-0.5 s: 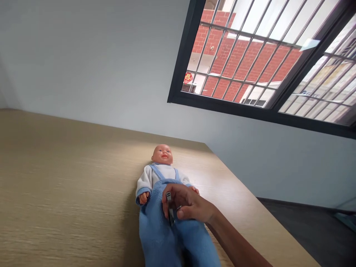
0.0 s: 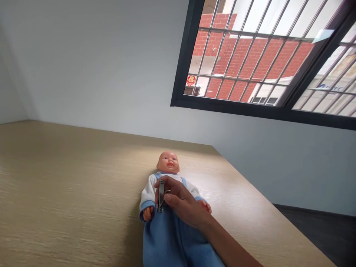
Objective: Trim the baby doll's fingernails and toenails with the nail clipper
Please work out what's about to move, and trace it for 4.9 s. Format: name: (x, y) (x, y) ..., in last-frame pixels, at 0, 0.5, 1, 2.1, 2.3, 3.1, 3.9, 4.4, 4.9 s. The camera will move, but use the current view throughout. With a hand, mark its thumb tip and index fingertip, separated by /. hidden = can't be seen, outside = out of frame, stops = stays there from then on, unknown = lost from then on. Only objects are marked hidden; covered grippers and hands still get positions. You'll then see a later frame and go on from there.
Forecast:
metal nail clipper: (161, 196) (174, 185) (174, 186) (164, 198) (163, 199) (161, 203) (164, 198) (162, 212) (164, 204)
baby doll in blue overalls: (171, 219) (171, 219) (170, 213) (167, 208) (166, 209) (163, 215) (165, 214) (161, 217) (161, 218)
left hand: (184, 220)/(190, 215) (149, 229)/(151, 196) (160, 199)/(160, 188) (165, 196)/(159, 201) (165, 197)/(159, 201) (163, 196)/(158, 201) (159, 200)/(162, 197) (158, 200)/(160, 201) (159, 201)/(161, 201)
right hand: (167, 195)/(158, 187) (179, 177)/(169, 176) (179, 179)/(168, 176) (164, 205)/(166, 190) (164, 205)/(163, 191) (162, 204)/(154, 203) (166, 204)/(161, 192) (165, 211)/(152, 211) (167, 211)/(157, 196)

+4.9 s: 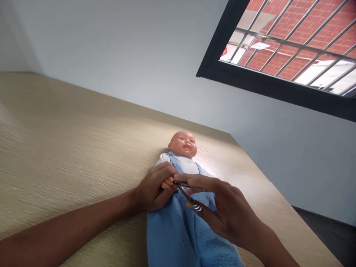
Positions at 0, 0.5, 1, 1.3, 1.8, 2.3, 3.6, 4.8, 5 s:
metal nail clipper: (188, 193) (188, 199) (188, 201) (187, 202) (183, 203) (174, 196) (181, 192) (307, 176) (253, 189)
baby doll in blue overalls: (179, 204) (179, 205) (178, 207) (179, 207) (178, 208) (178, 208) (179, 210) (197, 201) (202, 206)
left hand: (178, 185)/(178, 185) (177, 186)/(177, 185) (177, 186)/(177, 185) (177, 187)/(178, 184) (175, 185)/(177, 184) (177, 186)/(177, 184) (179, 180)/(179, 175) (177, 204)/(169, 190) (219, 186)/(213, 178)
right hand: (189, 199)/(181, 182) (194, 200)/(181, 197) (192, 207)/(175, 208) (190, 205)/(181, 201) (187, 203)/(176, 204) (187, 205)/(177, 207) (188, 196)/(183, 195) (314, 189)/(294, 172) (262, 188)/(250, 177)

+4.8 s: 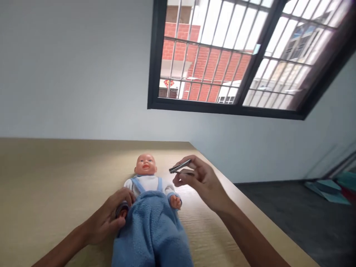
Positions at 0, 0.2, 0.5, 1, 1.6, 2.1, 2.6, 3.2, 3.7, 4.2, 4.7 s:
metal nail clipper: (180, 168) (185, 184) (186, 184) (182, 191) (182, 192) (181, 193) (179, 198) (189, 187) (183, 195) stops
baby doll in blue overalls: (150, 210) (153, 212) (155, 205) (155, 206) (154, 207) stops
left hand: (126, 217)/(129, 210) (161, 191)/(161, 187) (185, 203)/(180, 209) (181, 194)/(180, 202) (180, 194)/(179, 201) (181, 196)/(180, 203) (179, 196)/(177, 203) (179, 190)/(182, 197) (179, 192)/(180, 200) (179, 195)/(181, 202) (179, 188)/(179, 196)
right hand: (178, 174)/(180, 168) (185, 181)/(186, 176) (187, 182)/(187, 176) (181, 198)/(185, 182) (181, 196)/(183, 181) (181, 196)/(180, 187) (181, 198)/(173, 186) (186, 191)/(192, 181) (184, 197)/(182, 191) (183, 197)/(179, 191) (180, 201)/(184, 194)

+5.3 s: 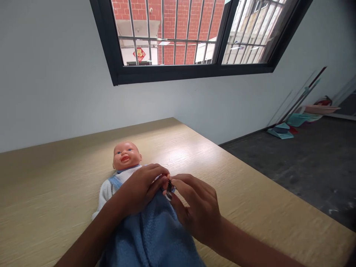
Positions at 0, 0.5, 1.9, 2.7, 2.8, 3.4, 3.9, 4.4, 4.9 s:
metal nail clipper: (171, 189) (181, 182) (164, 195) (180, 189) (180, 188) (190, 178) (200, 186) (169, 197) (158, 231)
baby doll in blue overalls: (141, 216) (142, 215) (142, 218) (142, 215) (142, 215) (142, 218) (138, 218) (129, 198) (121, 199)
left hand: (167, 176)/(170, 184) (167, 175)/(170, 181) (167, 174)/(171, 180) (166, 174)/(169, 182) (166, 174)/(169, 182) (170, 183)/(174, 190) (179, 264)/(194, 252) outside/(154, 228) (142, 255)/(135, 222)
right hand: (174, 189)/(168, 185) (177, 189)/(178, 178) (171, 191)/(163, 186) (177, 193)/(175, 185) (177, 193)/(175, 184) (182, 184)/(185, 174) (188, 188)/(197, 177) (169, 204)/(172, 185) (163, 241)/(160, 212)

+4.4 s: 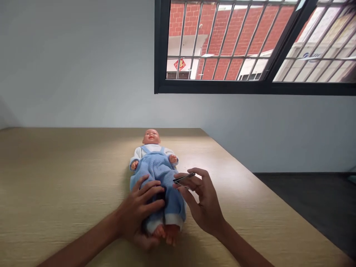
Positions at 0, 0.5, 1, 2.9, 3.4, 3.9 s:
metal nail clipper: (184, 180) (171, 199) (168, 214) (161, 225) (155, 217) (163, 222)
baby doll in blue overalls: (155, 172) (151, 171) (146, 170) stops
left hand: (163, 225)/(166, 201) (155, 213)/(155, 190) (156, 213)/(160, 200) (154, 210)/(159, 202) stops
right hand: (182, 185)/(188, 173) (173, 207)/(175, 187) (173, 221)/(174, 206) (170, 230)/(161, 225) (162, 222)/(151, 220) (170, 232)/(164, 221)

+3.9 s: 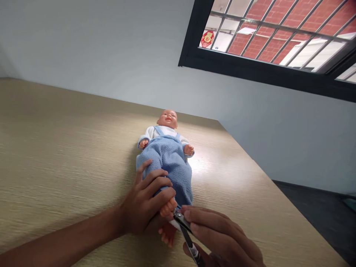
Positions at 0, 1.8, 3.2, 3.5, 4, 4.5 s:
metal nail clipper: (185, 229) (177, 232) (174, 236) (173, 235) (168, 229) (211, 234)
left hand: (172, 210)/(175, 197) (169, 206)/(175, 198) (171, 204)/(175, 197) (171, 205)/(175, 198) (171, 205)/(175, 198) (175, 241)/(185, 208)
right hand: (194, 245)/(188, 229) (194, 258)/(179, 238) (187, 242)/(175, 245) (183, 243)/(173, 241) (175, 234)/(167, 232) (209, 232)/(219, 230)

